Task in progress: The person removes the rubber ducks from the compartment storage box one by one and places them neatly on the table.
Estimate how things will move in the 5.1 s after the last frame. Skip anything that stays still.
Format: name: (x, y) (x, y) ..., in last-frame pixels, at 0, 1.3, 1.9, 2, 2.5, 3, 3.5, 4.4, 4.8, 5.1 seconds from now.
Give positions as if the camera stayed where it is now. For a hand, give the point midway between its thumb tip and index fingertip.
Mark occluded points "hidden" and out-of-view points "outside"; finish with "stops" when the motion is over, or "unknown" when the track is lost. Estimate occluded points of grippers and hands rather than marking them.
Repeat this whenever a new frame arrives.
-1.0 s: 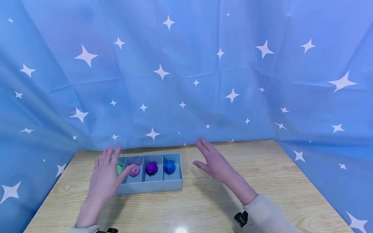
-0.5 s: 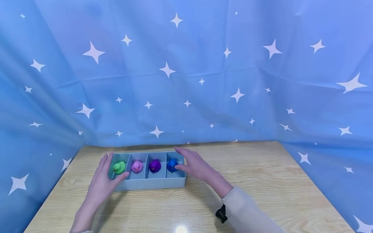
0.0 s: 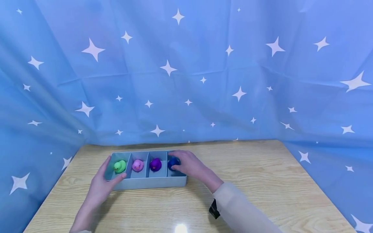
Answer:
blue rubber duck: (173, 164) (173, 165) (173, 164) (173, 164) (174, 162) (189, 156) (198, 163) (203, 168) stops
right hand: (174, 161) (175, 165) (174, 165) (174, 164) (176, 162) (192, 155) (202, 163) (207, 167) (200, 159) (187, 156)

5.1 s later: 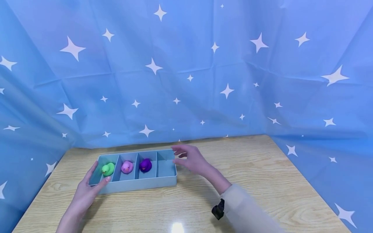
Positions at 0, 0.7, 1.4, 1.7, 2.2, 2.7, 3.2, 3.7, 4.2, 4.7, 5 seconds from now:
purple rubber duck: (145, 165) (145, 165) (145, 165) (145, 167) (144, 166) (144, 166) (145, 168) (143, 167) (145, 166) (148, 163) (154, 157)
right hand: (177, 155) (150, 159) (147, 162) (146, 163) (146, 164) (145, 166) (147, 169) (144, 169) (146, 167) (149, 164) (156, 158)

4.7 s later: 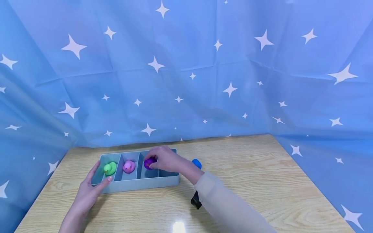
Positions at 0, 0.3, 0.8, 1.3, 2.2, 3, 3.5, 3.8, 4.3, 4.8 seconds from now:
purple rubber duck: (150, 163) (156, 157) (170, 155) (176, 156) (194, 156) (209, 159) (213, 164) stops
right hand: (151, 164) (158, 158) (171, 156) (177, 158) (196, 158) (212, 160) (216, 165) (216, 166) (216, 167) (216, 162)

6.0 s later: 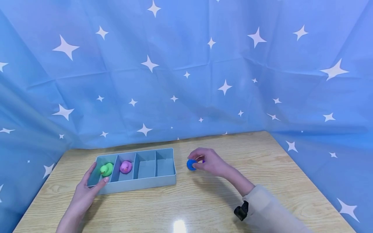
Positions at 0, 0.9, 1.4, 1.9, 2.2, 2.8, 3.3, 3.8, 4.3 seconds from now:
right hand: (195, 163) (177, 167) (172, 168) (168, 168) (165, 168) (158, 169) (149, 168) (136, 168) (126, 165)

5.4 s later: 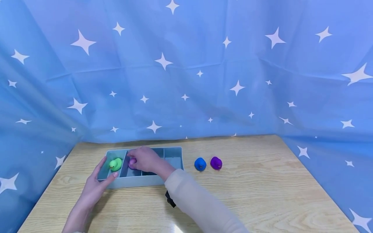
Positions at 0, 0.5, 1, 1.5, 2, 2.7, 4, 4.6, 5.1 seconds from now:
pink rubber duck: (132, 164) (132, 166) (131, 167) (137, 160) (161, 155) (186, 154) (215, 157) (219, 159) (220, 160)
right hand: (132, 162) (132, 166) (132, 168) (138, 161) (164, 156) (188, 156) (218, 159) (223, 161) (224, 161)

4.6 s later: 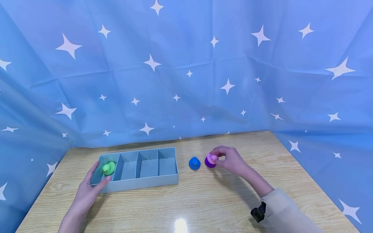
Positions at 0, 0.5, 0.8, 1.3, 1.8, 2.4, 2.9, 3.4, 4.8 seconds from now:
pink rubber duck: (212, 158) (212, 158) (215, 157) (223, 158) stops
right hand: (216, 159) (216, 159) (219, 158) (226, 159) (227, 160) (227, 160) (222, 153) (196, 145) (136, 160)

